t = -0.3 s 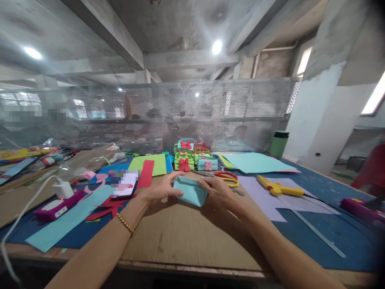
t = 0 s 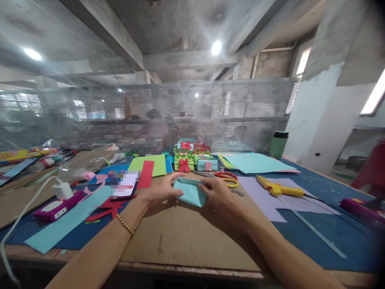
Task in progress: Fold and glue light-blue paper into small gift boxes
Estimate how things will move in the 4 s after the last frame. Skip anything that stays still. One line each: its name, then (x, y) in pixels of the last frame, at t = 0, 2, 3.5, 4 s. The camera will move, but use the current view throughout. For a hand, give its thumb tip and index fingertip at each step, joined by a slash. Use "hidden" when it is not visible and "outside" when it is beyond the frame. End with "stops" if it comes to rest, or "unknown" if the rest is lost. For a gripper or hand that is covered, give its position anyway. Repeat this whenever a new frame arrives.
folded light-blue paper box: (190, 193) (193, 182) stops
light-blue paper strip: (72, 218) (80, 208) (188, 232) (186, 222)
left hand: (184, 194)/(185, 176) (69, 217)/(80, 220) (165, 238)/(173, 239) (158, 217)/(158, 219)
right hand: (199, 185)/(202, 194) (207, 178)/(203, 183) (220, 238)/(208, 240) (214, 216)/(218, 225)

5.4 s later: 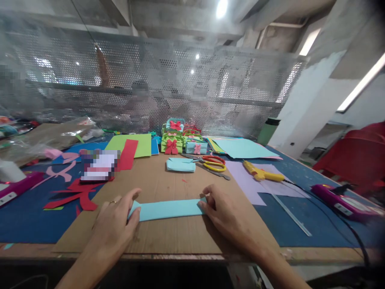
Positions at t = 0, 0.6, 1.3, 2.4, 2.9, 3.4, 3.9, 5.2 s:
left hand: (135, 203)/(139, 193) (131, 205)/(136, 189) (130, 206)/(135, 191) (169, 256)/(147, 215) (176, 266)/(166, 206) (180, 270)/(165, 209) (180, 263)/(177, 208) (135, 252)/(137, 214)
right hand: (204, 201)/(203, 198) (203, 199)/(204, 196) (202, 198)/(203, 197) (202, 199)/(202, 198) (202, 198)/(201, 198) (190, 214)/(177, 212) (196, 221)/(178, 214) (185, 242)/(181, 223)

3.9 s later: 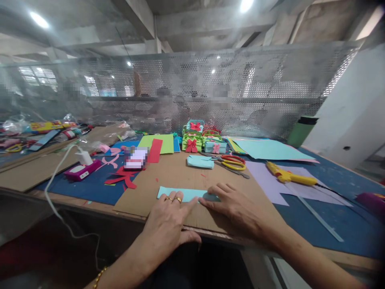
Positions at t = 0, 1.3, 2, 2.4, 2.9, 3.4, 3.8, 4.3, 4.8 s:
light-blue paper strip: (188, 195) (189, 196) (188, 198) (190, 197) (195, 204) (196, 216) (194, 214) stops
flat metal knife: (237, 173) (237, 173) (237, 173) (237, 173) (232, 172) (238, 181) (258, 208) (260, 238) (258, 254)
left hand: (199, 240)/(197, 196) (163, 224)/(165, 196) (207, 238)/(204, 202) (188, 235)/(188, 197) (185, 252)/(190, 209) (205, 227)/(213, 211) (201, 227)/(209, 204) (202, 221)/(204, 208) (200, 213)/(206, 206)
right hand: (213, 209)/(197, 201) (204, 222)/(200, 208) (202, 229)/(202, 214) (239, 199)/(247, 205) (235, 180)/(237, 173) (240, 186)/(241, 182) (282, 214)/(291, 234) (279, 249)/(289, 270) (269, 257)/(255, 254)

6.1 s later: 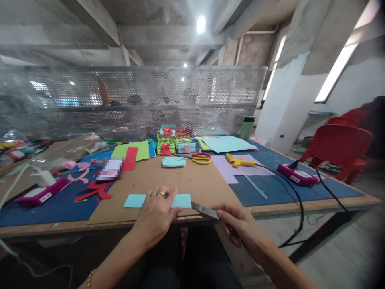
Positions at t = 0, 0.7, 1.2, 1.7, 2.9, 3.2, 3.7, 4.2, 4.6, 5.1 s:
light-blue paper strip: (158, 201) (157, 201) (158, 201) (159, 201) (172, 202) stops
flat metal knife: (210, 212) (209, 215) (201, 217) (196, 217) (210, 214) (210, 215) (203, 216) (196, 217) (194, 216) (192, 214)
left hand: (177, 205)/(177, 190) (171, 198)/(186, 196) (171, 196)/(187, 195) (172, 195)/(187, 194) (171, 201)/(187, 196) (176, 201)/(189, 198) (173, 200)/(189, 197) (169, 202)/(190, 197) (155, 204)/(165, 201) (156, 233)/(162, 201)
right hand: (214, 209)/(210, 211) (215, 211)/(212, 216) (207, 214)/(205, 219) (200, 212)/(198, 217) (212, 210)/(210, 214) (214, 212)/(212, 216) (207, 212)/(205, 218) (201, 214)/(198, 217) (198, 213)/(196, 216) (196, 211)/(195, 214)

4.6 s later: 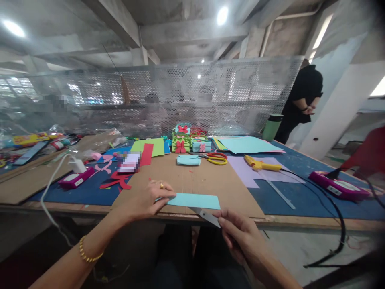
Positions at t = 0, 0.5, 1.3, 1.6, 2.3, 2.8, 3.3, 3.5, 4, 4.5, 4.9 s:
light-blue paper strip: (187, 200) (186, 200) (188, 201) (187, 201) (188, 202) (185, 200) (187, 200) (191, 201) (209, 199) stops
flat metal knife: (210, 217) (207, 215) (205, 217) (203, 216) (191, 218) (188, 217) (201, 215) (193, 216) (210, 217) stops
left hand: (170, 199)/(179, 198) (170, 227)/(177, 198) (171, 205)/(185, 198) (170, 206)/(185, 197) (171, 206)/(185, 197) (151, 208)/(162, 200) (174, 232)/(174, 199) (177, 230)/(173, 196) (186, 221)/(189, 200) (175, 200)/(193, 197) (175, 201)/(192, 197)
right hand: (214, 214)/(211, 217) (212, 212)/(210, 215) (210, 214)/(208, 219) (205, 213)/(205, 217) (196, 215)/(197, 220) (192, 215)/(193, 218) (205, 214)/(203, 215) (200, 213)/(198, 215) (214, 214)/(209, 214) stops

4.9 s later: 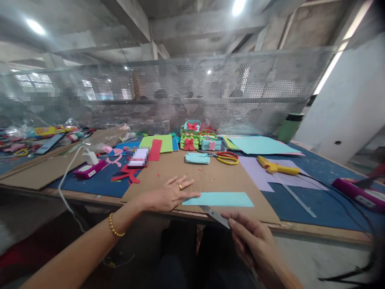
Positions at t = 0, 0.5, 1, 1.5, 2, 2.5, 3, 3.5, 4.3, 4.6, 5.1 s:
light-blue paper strip: (217, 199) (218, 199) (217, 198) (216, 197) (215, 196) (211, 200) (219, 201) (218, 199) (205, 197) (203, 198) (211, 197)
flat metal knife: (220, 218) (213, 217) (210, 218) (207, 217) (206, 218) (271, 201) (272, 179) (256, 163) (240, 167) stops
left hand: (184, 199)/(201, 196) (184, 198)/(201, 196) (185, 199)/(200, 196) (182, 198)/(199, 196) (182, 197)/(199, 196) (183, 197)/(200, 197) (194, 204)/(203, 191) (196, 200)/(206, 194) (191, 194)/(198, 191) (194, 198)/(199, 188) (207, 215)/(206, 194)
right hand: (227, 215)/(221, 216) (221, 214)/(215, 217) (218, 215)/(211, 217) (214, 215)/(209, 217) (213, 215)/(208, 217) (291, 212)/(277, 206) (278, 185)/(278, 187) (258, 171)/(261, 169) (227, 192)/(222, 191) (229, 204)/(226, 207) (245, 182)/(242, 188)

